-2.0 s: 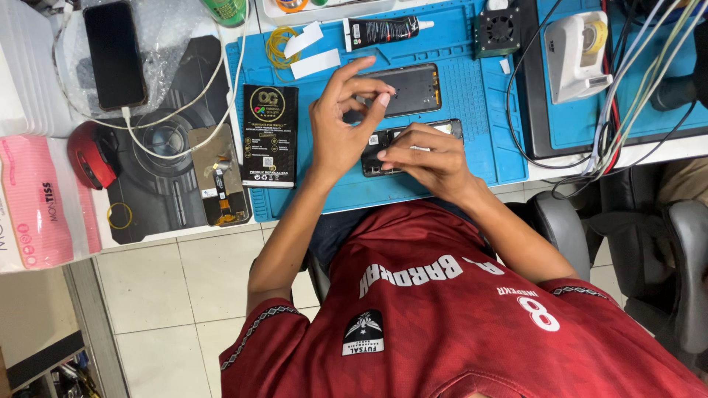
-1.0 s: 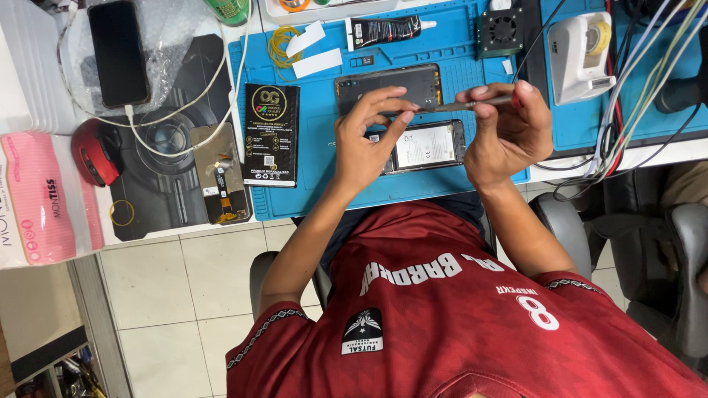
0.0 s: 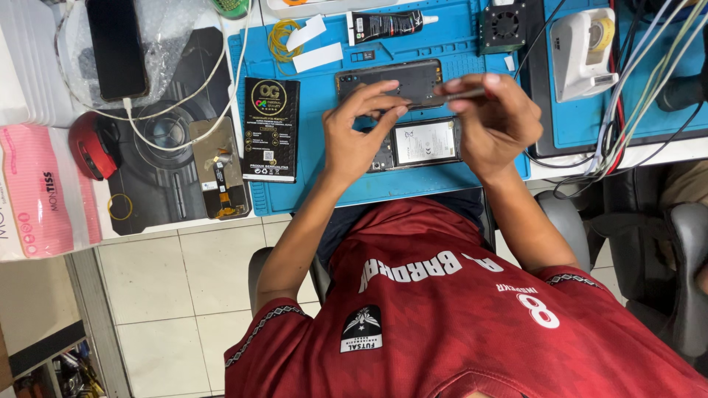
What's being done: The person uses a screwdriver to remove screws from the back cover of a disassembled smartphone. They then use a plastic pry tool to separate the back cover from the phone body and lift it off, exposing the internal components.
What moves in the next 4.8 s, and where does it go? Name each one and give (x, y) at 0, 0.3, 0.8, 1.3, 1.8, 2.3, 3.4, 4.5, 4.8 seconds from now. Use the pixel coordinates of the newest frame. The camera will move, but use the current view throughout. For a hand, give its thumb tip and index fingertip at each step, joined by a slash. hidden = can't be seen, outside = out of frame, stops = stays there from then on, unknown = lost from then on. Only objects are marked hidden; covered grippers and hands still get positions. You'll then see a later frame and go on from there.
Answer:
precision screwdriver with red cap: (456, 96) (425, 96) (376, 129) (369, 140) (368, 137) (368, 156) (401, 132) (472, 68) (464, 71)
left hand: (403, 109)/(396, 81) (380, 109)/(374, 75) (374, 186)/(370, 127) (372, 181)/(373, 125) (369, 162)/(373, 126) (363, 111)/(368, 93) (386, 91)/(391, 88) (405, 95)/(405, 78) (407, 97)/(408, 83)
right hand: (456, 98)/(489, 70) (419, 106)/(441, 63) (379, 144)/(371, 113) (374, 156)/(364, 130) (375, 153)/(365, 133) (366, 163)/(362, 151) (411, 129)/(413, 111) (485, 67)/(515, 31) (480, 67)/(507, 34)

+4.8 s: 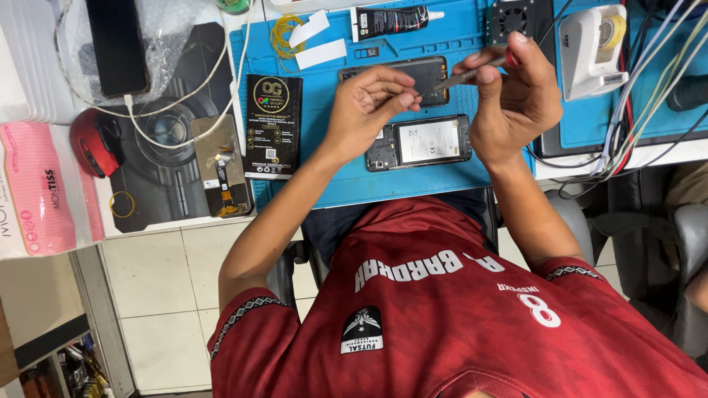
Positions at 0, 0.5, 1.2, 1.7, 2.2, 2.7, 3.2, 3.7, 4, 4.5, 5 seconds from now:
precision screwdriver with red cap: (469, 74) (464, 77) (408, 135) (400, 141) (394, 161) (390, 154) (391, 151) (397, 154) (401, 147) (399, 162) (421, 144)
left hand: (410, 98)/(412, 84) (407, 95)/(407, 80) (379, 146)/(379, 122) (385, 154)/(384, 119) (384, 119)/(384, 102) (398, 91)/(399, 85) (403, 88)/(401, 82) (400, 74)/(392, 69) (389, 67)/(386, 65) (393, 75)/(391, 49) (395, 104)/(390, 81)
right hand: (485, 71)/(514, 38) (454, 79)/(501, 48) (406, 147)/(410, 119) (401, 152)/(402, 126) (391, 170)/(390, 152) (395, 164)/(388, 151) (393, 160)/(388, 146) (395, 166)/(396, 154) (399, 159)/(399, 145) (395, 164)/(397, 153) (427, 140)/(433, 127)

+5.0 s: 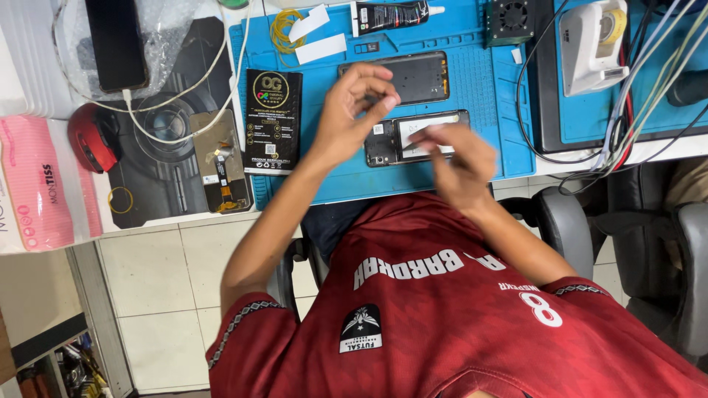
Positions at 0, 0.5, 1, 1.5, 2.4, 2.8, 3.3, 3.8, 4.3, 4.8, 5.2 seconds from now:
precision screwdriver with red cap: (420, 142) (473, 112) (469, 110) (425, 114) (383, 145) (382, 147) (379, 154) (377, 153) (373, 156) (379, 159) (376, 152)
left hand: (394, 101)/(389, 77) (419, 124)/(417, 104) (418, 125)/(413, 105) (367, 100)/(364, 82) (353, 94)/(353, 88) (367, 83)/(368, 76) (397, 87)/(402, 81) (399, 80)/(395, 76) (343, 81)/(349, 76) (352, 117)/(350, 112) (351, 118)/(350, 107)
right hand: (426, 138)/(432, 125) (486, 112)/(520, 91) (477, 110)/(511, 84) (420, 115)/(443, 85) (385, 155)/(383, 133) (384, 157)/(380, 141) (377, 165)/(375, 148) (384, 159)/(373, 148) (381, 168)/(373, 157) (377, 173)/(377, 156) (379, 169)/(375, 151)

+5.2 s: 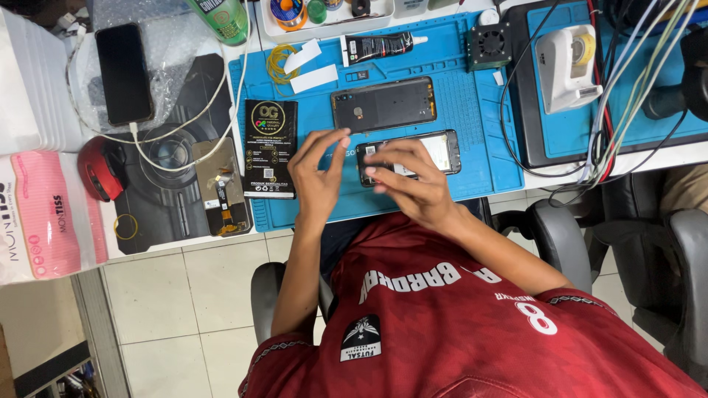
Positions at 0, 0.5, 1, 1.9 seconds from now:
precision screwdriver with red cap: (371, 174) (377, 177) (375, 170) (402, 137)
left hand: (346, 142)/(345, 131) (346, 137)/(342, 135) (353, 142)/(348, 137) (376, 145)/(373, 141)
right hand: (374, 189)/(370, 172) (371, 189)/(376, 170) (377, 177)/(370, 163) (409, 133)/(418, 112)

